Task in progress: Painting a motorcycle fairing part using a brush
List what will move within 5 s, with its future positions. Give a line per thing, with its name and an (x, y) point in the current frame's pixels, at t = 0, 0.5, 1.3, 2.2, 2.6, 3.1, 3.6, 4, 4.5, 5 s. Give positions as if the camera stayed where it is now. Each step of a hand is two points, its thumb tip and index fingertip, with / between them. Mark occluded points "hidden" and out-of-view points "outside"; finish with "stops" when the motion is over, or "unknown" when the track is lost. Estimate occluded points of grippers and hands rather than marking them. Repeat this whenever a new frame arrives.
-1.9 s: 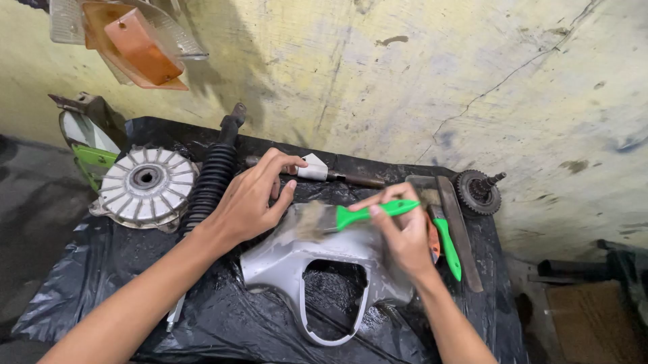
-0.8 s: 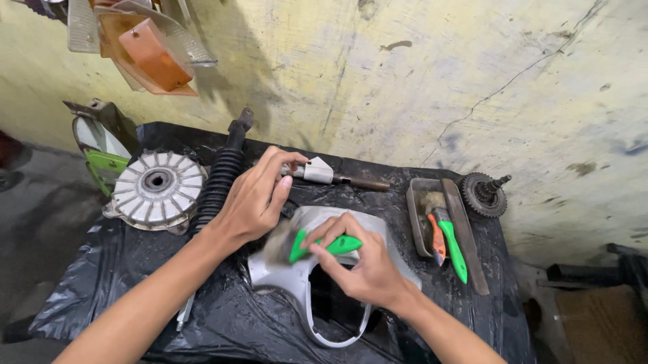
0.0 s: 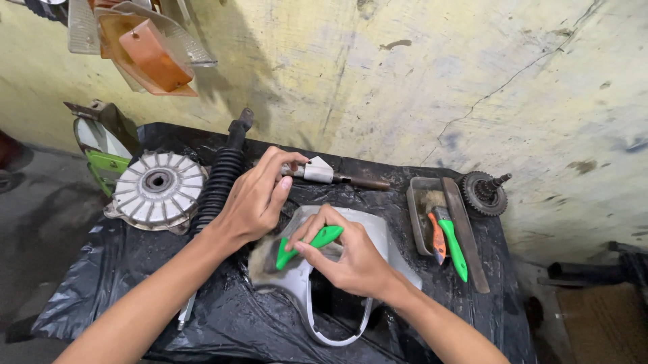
green-handled paintbrush: (290, 251) (298, 258) (327, 266) (313, 215) (293, 234) (407, 229) (329, 200) (403, 214) (466, 292) (378, 257)
right hand: (294, 244)/(306, 245) (304, 254)/(314, 256) (337, 259)/(349, 259) (309, 223)/(320, 229) (283, 240)/(290, 241) (417, 222)/(421, 222) (335, 194)/(350, 195) (418, 199)/(430, 205) (492, 291)/(508, 301) (401, 261)/(413, 269)

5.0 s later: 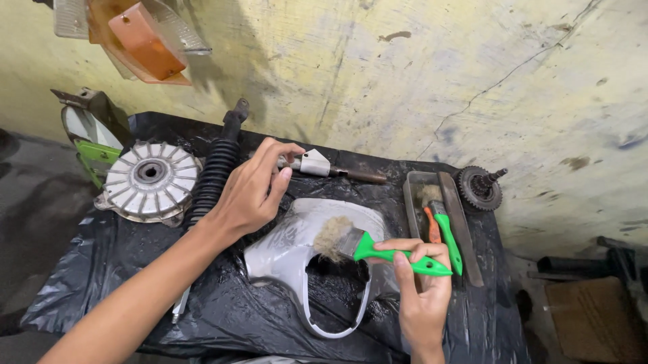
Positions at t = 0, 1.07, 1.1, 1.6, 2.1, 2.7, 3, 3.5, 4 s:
green-handled paintbrush: (377, 251) (371, 209) (367, 208) (435, 213) (379, 192) (337, 187) (407, 191) (336, 193) (371, 186)
right hand: (400, 255)/(412, 263) (395, 202)/(405, 203) (387, 199)/(396, 200) (451, 191)/(461, 192) (399, 174)/(410, 175) (352, 170)/(361, 168) (423, 166)/(433, 165) (346, 184)/(361, 182) (379, 176)/(390, 178)

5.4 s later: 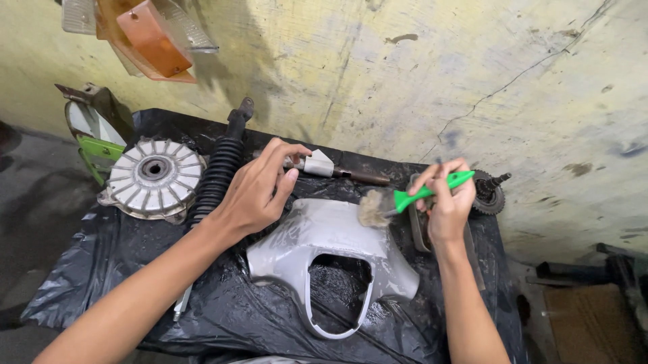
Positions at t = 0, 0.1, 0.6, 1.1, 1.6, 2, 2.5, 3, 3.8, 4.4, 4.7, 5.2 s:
green-handled paintbrush: (412, 197) (426, 198) (366, 197) (341, 199) (337, 200) (398, 175) (376, 201) (391, 188) (326, 193) (348, 208) (306, 227) (356, 211)
right hand: (430, 175)/(443, 177) (444, 176)/(457, 178) (381, 184)/(393, 187) (354, 196)/(369, 192) (350, 198)/(364, 195) (424, 181)/(438, 178) (395, 194)/(404, 193) (418, 177)/(423, 179) (335, 194)/(349, 190) (367, 196)/(381, 197) (317, 221)/(332, 223) (379, 196)/(391, 199)

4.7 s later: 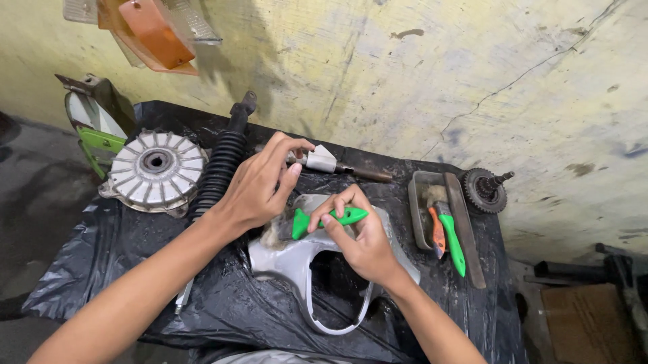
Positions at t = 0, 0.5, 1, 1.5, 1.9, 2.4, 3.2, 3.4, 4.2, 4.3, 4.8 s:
green-handled paintbrush: (309, 222) (359, 208) (338, 234) (329, 204) (323, 221) (378, 201) (361, 193) (409, 192) (448, 193) (431, 190) (417, 198)
right hand: (320, 216)/(335, 219) (383, 193)/(395, 196) (354, 224)/(370, 229) (340, 210)/(351, 219) (341, 219)/(352, 219) (404, 183)/(413, 182) (387, 182)/(390, 181) (438, 166)/(440, 169) (473, 169)/(481, 165) (456, 168)/(463, 164) (442, 174)/(448, 171)

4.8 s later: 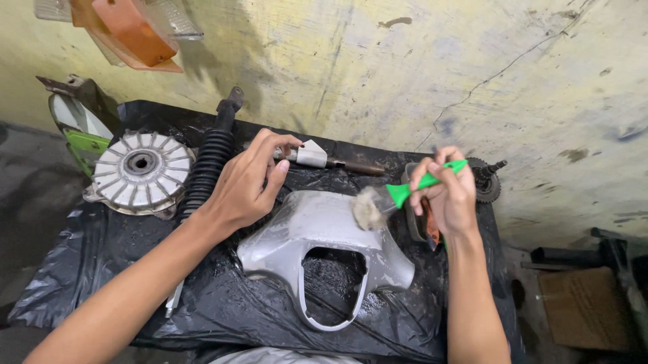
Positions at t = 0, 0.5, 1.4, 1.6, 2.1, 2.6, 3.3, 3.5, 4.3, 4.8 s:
green-handled paintbrush: (407, 190) (404, 198) (361, 216) (419, 234) (391, 251) (457, 265) (404, 287) (399, 291) (337, 271) (312, 304)
right hand: (431, 165)/(438, 162) (428, 169)/(435, 165) (386, 196)/(394, 194) (452, 216)/(462, 215) (426, 256)/(436, 259) (499, 276)/(514, 272) (439, 266)/(438, 262) (432, 268)/(434, 264) (369, 285)/(380, 288) (330, 311)/(352, 328)

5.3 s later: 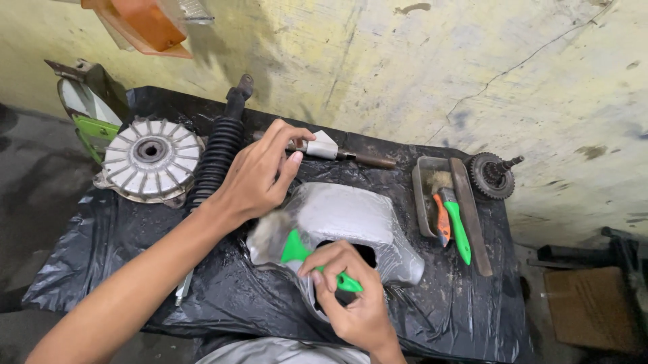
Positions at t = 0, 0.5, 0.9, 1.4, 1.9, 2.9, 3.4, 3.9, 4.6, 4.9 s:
green-handled paintbrush: (302, 254) (322, 231) (349, 235) (371, 218) (363, 220) (433, 187) (360, 181) (443, 186) (375, 180) (369, 180)
right hand: (317, 272)/(334, 292) (337, 251)/(345, 272) (369, 256)/(384, 277) (388, 239)/(397, 235) (381, 238)/(388, 229) (463, 156)/(469, 151) (385, 178)/(385, 163) (469, 160)/(479, 153) (399, 169)/(404, 171) (395, 171)/(404, 171)

